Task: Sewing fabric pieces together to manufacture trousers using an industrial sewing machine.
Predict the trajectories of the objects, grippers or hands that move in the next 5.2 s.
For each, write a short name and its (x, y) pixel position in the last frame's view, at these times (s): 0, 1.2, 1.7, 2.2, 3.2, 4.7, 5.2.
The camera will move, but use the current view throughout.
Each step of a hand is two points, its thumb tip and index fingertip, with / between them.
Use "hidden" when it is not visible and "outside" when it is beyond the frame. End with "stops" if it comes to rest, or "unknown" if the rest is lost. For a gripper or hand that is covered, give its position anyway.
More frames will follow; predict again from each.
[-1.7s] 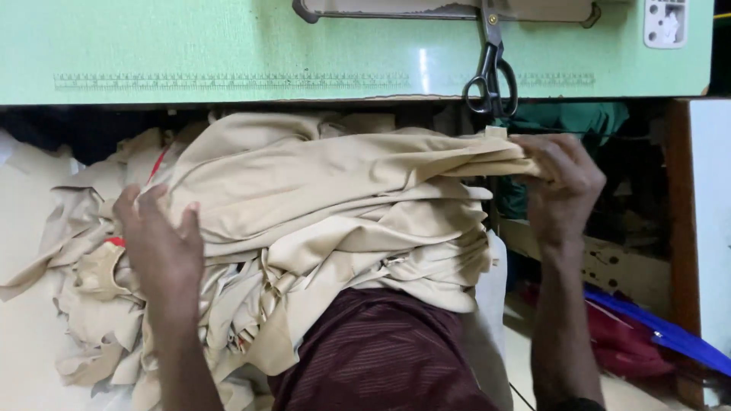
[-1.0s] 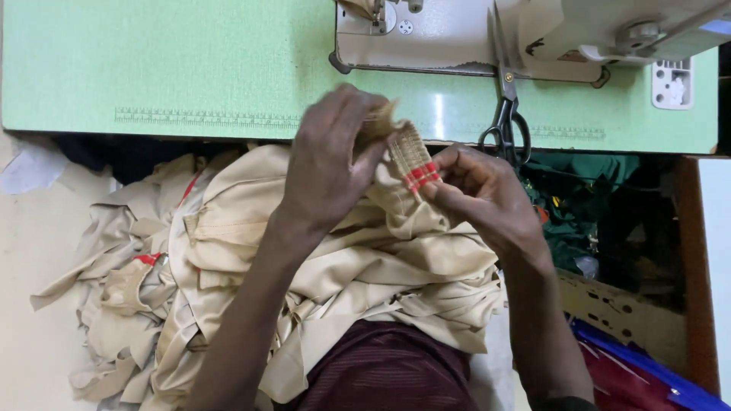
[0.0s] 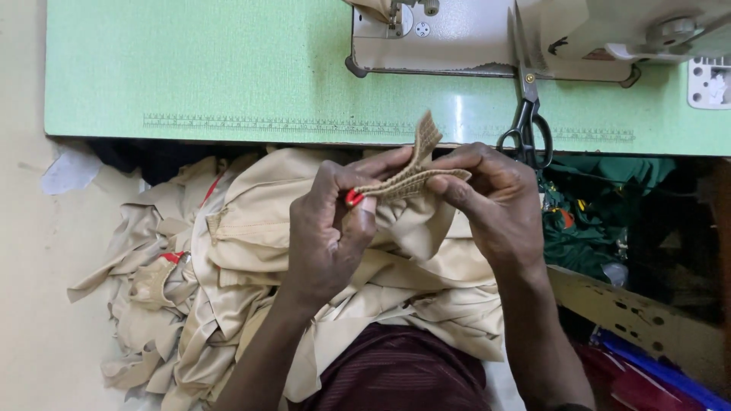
beige garment with red-striped cuffs: (331, 211) (334, 189) (353, 176) (352, 179) (348, 218) (359, 213) (344, 178)
left hand: (372, 196)/(378, 190) (379, 70)/(384, 41) (400, 70)/(401, 34) (400, 56)/(403, 28) (333, 241)/(341, 230) (404, 136)/(404, 87) unknown
right hand: (432, 182)/(432, 170) (393, 44)/(397, 39) (408, 37)/(404, 24) (606, 77)/(590, 91) (390, 221)/(397, 200) (392, 217)/(411, 234) (398, 151)/(405, 176)

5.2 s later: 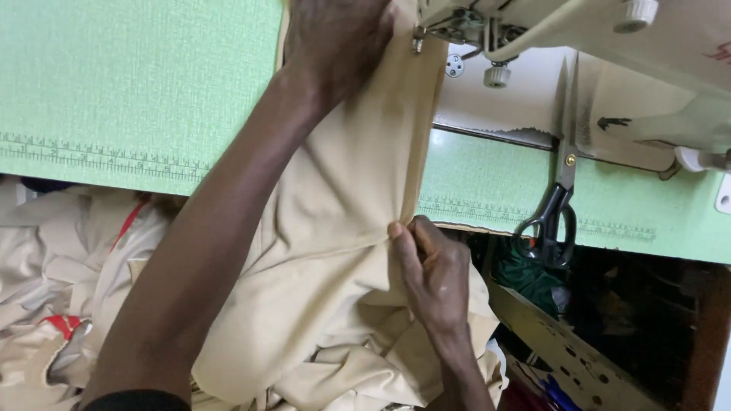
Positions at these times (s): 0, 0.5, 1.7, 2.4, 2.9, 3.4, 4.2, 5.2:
beige garment with red-striped cuffs: (320, 251) (343, 209) (231, 182) (235, 151) (266, 151) (280, 179) (278, 167) (284, 157)
right hand: (399, 228)/(402, 258) (428, 118)/(430, 144) (415, 261)/(418, 255) (395, 241)/(395, 234) (369, 275)/(387, 258) (510, 283)/(507, 288) (495, 243)/(502, 237) (470, 242)/(457, 207)

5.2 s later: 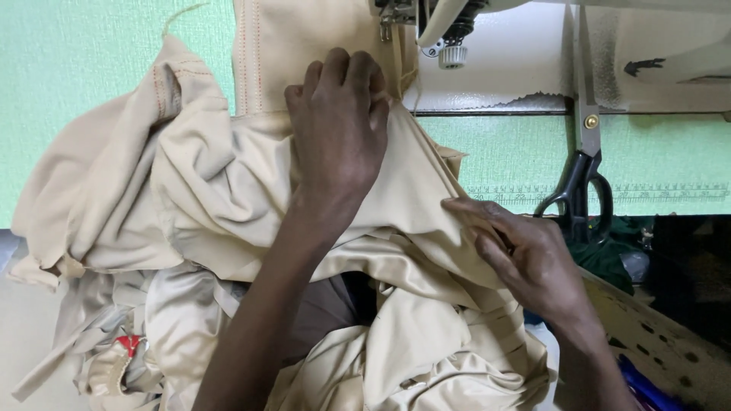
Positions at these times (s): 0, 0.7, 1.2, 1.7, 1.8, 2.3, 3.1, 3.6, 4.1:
beige garment with red-striped cuffs: (268, 183) (236, 163) (196, 138) (229, 145) (222, 145) (235, 136) (227, 115) (190, 128) (196, 87)
left hand: (379, 100)/(378, 89) (393, 109)/(401, 64) (371, 77)/(375, 49) (181, 29)/outside (240, 47)/(208, 11) (134, 111)/(82, 63) (389, 262)/(378, 209) (353, 253)/(353, 220) (301, 217)/(296, 227)
right hand: (472, 238)/(453, 203) (462, 213)/(445, 154) (409, 186)/(404, 123) (371, 231)/(359, 219) (374, 244)/(365, 238) (423, 249)/(421, 231) (346, 297)/(351, 285) (368, 239)/(370, 240) (399, 88)/(402, 74)

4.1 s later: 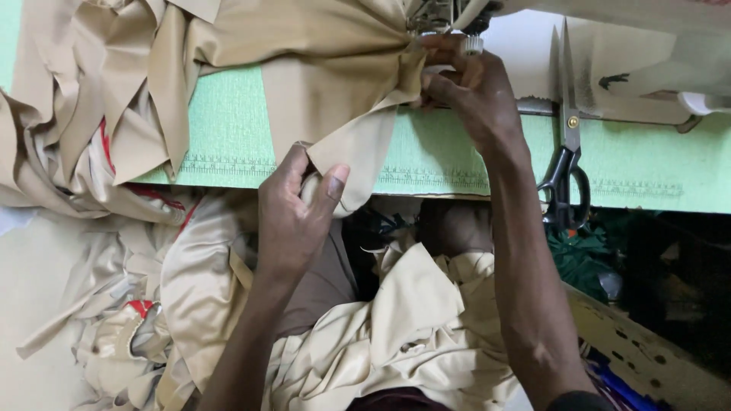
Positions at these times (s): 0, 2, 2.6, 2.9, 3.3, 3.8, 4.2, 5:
beige garment with red-striped cuffs: (263, 51) (257, 66) (263, 104) (260, 108) (259, 114) (261, 106) (273, 107) (270, 103)
left hand: (340, 162)/(331, 175) outside (410, 73)/(412, 53) (420, 61)/(411, 43) (495, 73)/(494, 63) (378, 59)/(389, 46) (410, 124)/(416, 88) (401, 78)/(406, 70)
right hand: (420, 74)/(422, 64) (426, 111)/(420, 86) (429, 108)/(436, 115) (419, 116)/(429, 120) (427, 135)/(433, 106) (424, 152)/(420, 151) (422, 194)/(427, 171) (384, 204)/(381, 178)

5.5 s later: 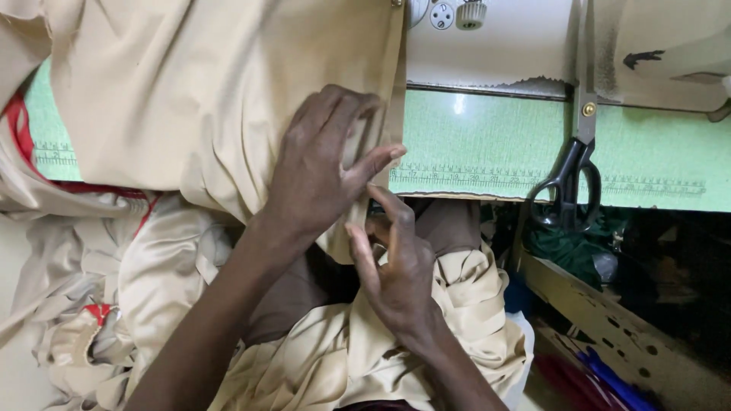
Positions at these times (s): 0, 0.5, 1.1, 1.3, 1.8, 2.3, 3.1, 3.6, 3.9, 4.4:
beige garment with red-striped cuffs: (206, 97) (192, 89) (190, 83) (185, 82) (187, 90) (198, 83) (187, 74) (193, 87) (186, 86) (185, 87)
left hand: (401, 151)/(377, 101) (365, 119)/(381, 94) (378, 115)/(382, 100) (385, 96)/(392, 102) (393, 112)/(372, 77) (392, 140)/(393, 123) (390, 82)/(384, 75) (400, 134)/(400, 119) (363, 160)/(367, 159) (400, 169)/(398, 158)
right hand: (352, 227)/(377, 189) (390, 155)/(397, 159) (383, 148)/(411, 128) (384, 148)/(379, 150) (394, 174)/(406, 154) (416, 148)/(431, 123) (384, 112)/(411, 85) (421, 176)/(420, 172) (394, 165)/(390, 136) (409, 153)/(398, 155)

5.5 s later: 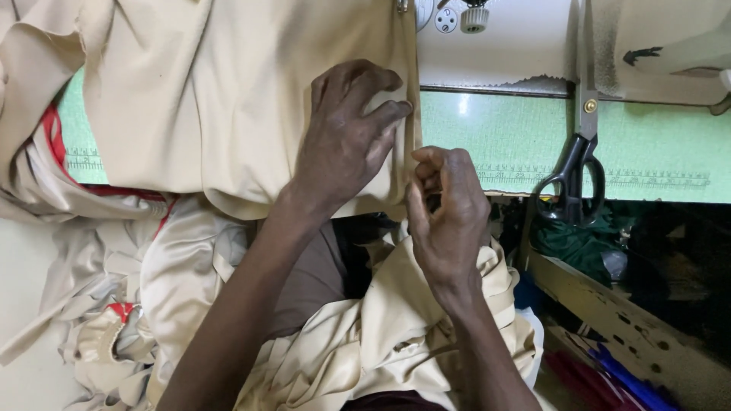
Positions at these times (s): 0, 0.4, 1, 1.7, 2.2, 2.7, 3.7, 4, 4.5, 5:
beige garment with red-striped cuffs: (217, 97) (226, 100) (224, 83) (230, 78) (207, 42) (190, 44) (149, 147) (236, 273) (34, 298) (245, 123)
left hand: (390, 124)/(408, 104) (405, 153)/(406, 126) (398, 117)/(405, 76) (393, 126)/(403, 99) (380, 80)/(398, 64) (392, 46)/(403, 33) (302, 282)/(312, 249) (396, 401)/(400, 317) outside (354, 125)/(335, 92)
right hand: (417, 177)/(419, 158) (399, 204)/(409, 173) (387, 171)/(402, 126) (412, 138)/(406, 127) (466, 95)/(465, 79) (677, 120)/(664, 111) (379, 210)/(352, 190) (314, 352)/(282, 320) (405, 293)/(402, 269) (461, 294)/(454, 283)

